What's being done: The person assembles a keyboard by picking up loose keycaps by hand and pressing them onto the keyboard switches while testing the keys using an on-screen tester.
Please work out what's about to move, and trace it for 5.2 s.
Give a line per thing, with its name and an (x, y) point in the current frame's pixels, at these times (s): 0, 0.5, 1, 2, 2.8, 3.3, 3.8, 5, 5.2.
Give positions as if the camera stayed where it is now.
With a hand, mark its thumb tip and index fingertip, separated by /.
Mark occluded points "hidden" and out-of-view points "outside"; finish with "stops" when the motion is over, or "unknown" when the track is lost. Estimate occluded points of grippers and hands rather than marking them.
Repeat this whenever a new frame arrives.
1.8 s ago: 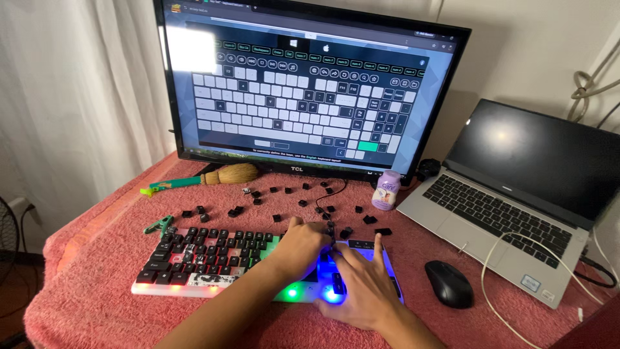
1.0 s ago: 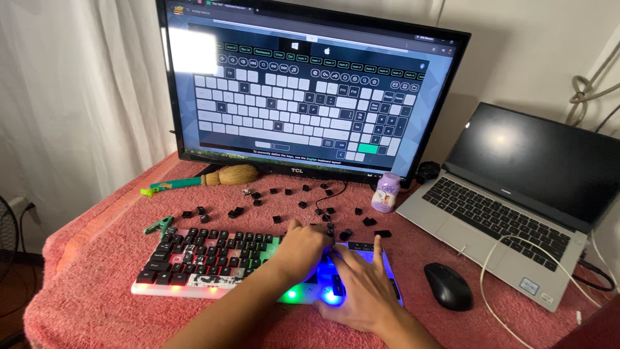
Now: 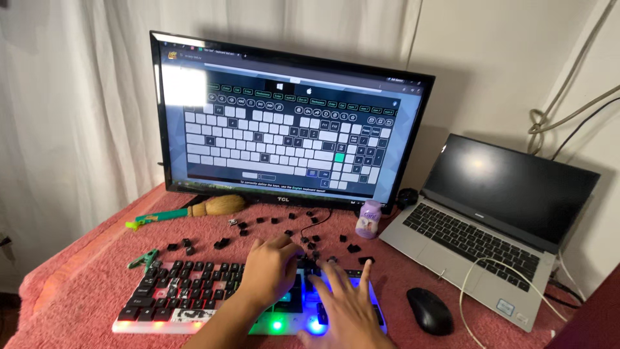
black keycap: hidden (267, 245) (254, 240) (265, 248) (275, 263) (274, 267) hidden hidden hidden
left hand: (293, 259)/(299, 254) (279, 238)/(285, 229) (266, 229)/(268, 223) (276, 245)/(281, 237) (283, 265)/(277, 263) (282, 274)/(279, 266) (296, 276)/(293, 262) (310, 272)/(306, 258) (309, 315)/(304, 258)
right hand: (303, 336)/(319, 278) (302, 332)/(326, 264) (303, 333)/(319, 272) (299, 338)/(322, 279) (303, 336)/(324, 276) (304, 335)/(324, 277) (305, 337)/(319, 277) (304, 336)/(328, 275) (305, 337)/(326, 273)

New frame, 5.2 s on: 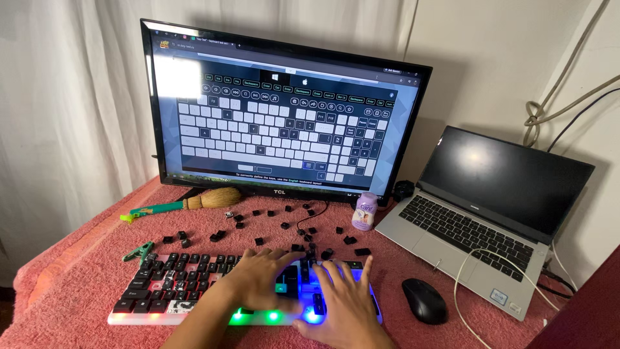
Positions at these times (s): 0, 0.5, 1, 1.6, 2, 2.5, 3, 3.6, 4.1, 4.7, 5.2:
left hand: (302, 305)/(297, 250) (291, 329)/(300, 240) (292, 330)/(302, 237) (287, 327)/(302, 238) (286, 328)/(303, 240) (288, 330)/(304, 240) (290, 327)/(302, 265) (292, 327)/(300, 268) (292, 328)/(301, 271) (291, 328)/(299, 259) (291, 325)/(296, 254)
right hand: (298, 327)/(319, 264) (294, 328)/(317, 264) (295, 328)/(320, 264) (299, 271)/(312, 262) (301, 272)/(315, 266) (346, 266)/(353, 257) (365, 276)/(370, 269) (369, 278)/(370, 271) (367, 280)/(370, 273) (299, 283)/(311, 278) (300, 286)/(310, 269)

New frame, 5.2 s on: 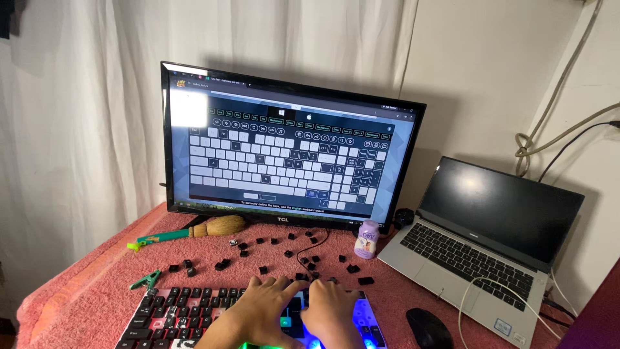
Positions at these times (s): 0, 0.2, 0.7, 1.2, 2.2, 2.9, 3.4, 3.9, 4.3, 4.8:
black keycap with white legend: hidden hidden hidden hidden (269, 254) outside outside hidden hidden hidden
left hand: outside/(303, 281) outside/(302, 281) outside/(304, 282) (274, 247)/(263, 228) (267, 264)/(272, 246) outside outside/(258, 343) (209, 247)/(216, 235) (263, 241)/(260, 223) (265, 266)/(264, 247)
right hand: (306, 313)/(317, 296) (306, 316)/(315, 301) (303, 310)/(315, 297) (302, 256)/(305, 247) (352, 269)/(349, 260) (350, 279)/(350, 277) (348, 280)/(356, 290) (351, 281)/(351, 281) (349, 282)/(352, 280) (349, 283)/(352, 286)

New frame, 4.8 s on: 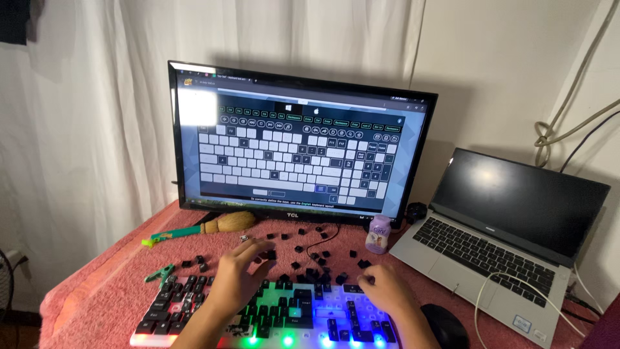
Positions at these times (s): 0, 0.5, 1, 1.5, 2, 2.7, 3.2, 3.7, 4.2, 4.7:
left hand: (273, 262)/(272, 244) (283, 286)/(289, 275) (283, 286)/(289, 277) (279, 281)/(289, 270) (281, 282)/(288, 272) (284, 294)/(291, 289) (281, 290)/(288, 289) (279, 291)/(287, 285) (283, 289)/(288, 291) (283, 290)/(287, 294)
right hand: (360, 280)/(363, 282) (327, 290)/(318, 286) (319, 303)/(308, 294) (319, 301)/(308, 293) (319, 300)/(308, 294) (316, 304)/(299, 292) (316, 309)/(296, 294) stops

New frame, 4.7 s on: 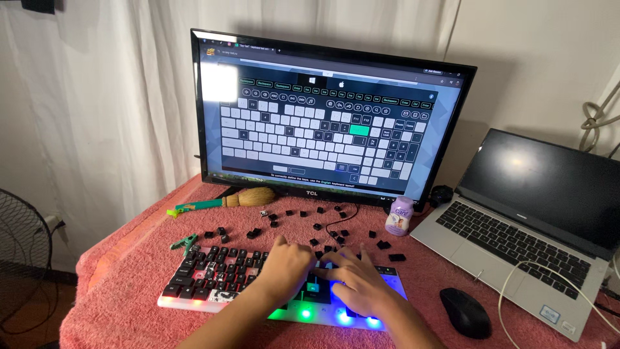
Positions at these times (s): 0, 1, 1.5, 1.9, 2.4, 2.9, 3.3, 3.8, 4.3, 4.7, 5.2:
small black keycap: hidden hidden (319, 225) (319, 225) (313, 231) (320, 232) (314, 237) (287, 222) (285, 225) (287, 229) (290, 229)
left hand: (302, 265)/(306, 269) (316, 265)/(314, 268) (289, 214)/(287, 211) (275, 202)/(276, 200) (312, 235)/(319, 234) (311, 239)/(321, 226) (312, 249)/(319, 232) (296, 230)/(297, 214) (292, 232)/(293, 221) (295, 236)/(295, 225) (297, 237)/(299, 223)
right hand: (337, 287)/(315, 273) (340, 277)/(320, 271) (331, 288)/(312, 268) (336, 287)/(311, 262) (336, 285)/(313, 267) (336, 286)/(314, 269) (335, 285)/(314, 268) (352, 257)/(340, 245) (366, 259)/(357, 254) (368, 259)/(360, 256) (380, 249)/(373, 245)

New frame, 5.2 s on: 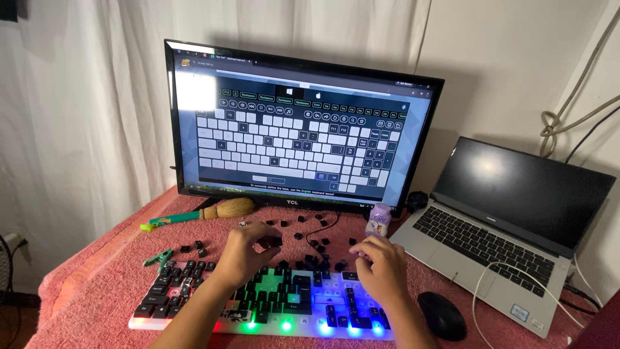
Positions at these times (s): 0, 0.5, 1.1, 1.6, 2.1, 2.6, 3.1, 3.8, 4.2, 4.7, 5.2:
small black keycap: (271, 242) (280, 250) (316, 289) (317, 287) (318, 287) (316, 286) (315, 284) (304, 269) (304, 270) (304, 271) (302, 258)
left hand: (278, 250)/(279, 235) (288, 259)/(291, 249) (318, 294)/(323, 293) (315, 291)/(324, 287) (316, 295)/(325, 289) (318, 294)/(321, 290) (318, 294)/(320, 286) (305, 273)/(310, 265) (309, 274)/(315, 267) (308, 275)/(317, 269) (306, 266)/(313, 254)
right hand: (361, 257)/(354, 254) (359, 259)/(351, 258) (345, 300)/(332, 296) (346, 303)/(329, 296) (345, 307)/(330, 301) (346, 303)/(330, 297) (346, 296)/(334, 290) (341, 301)/(323, 282) (343, 301)/(324, 281) (340, 299)/(321, 284) (346, 287)/(338, 275)

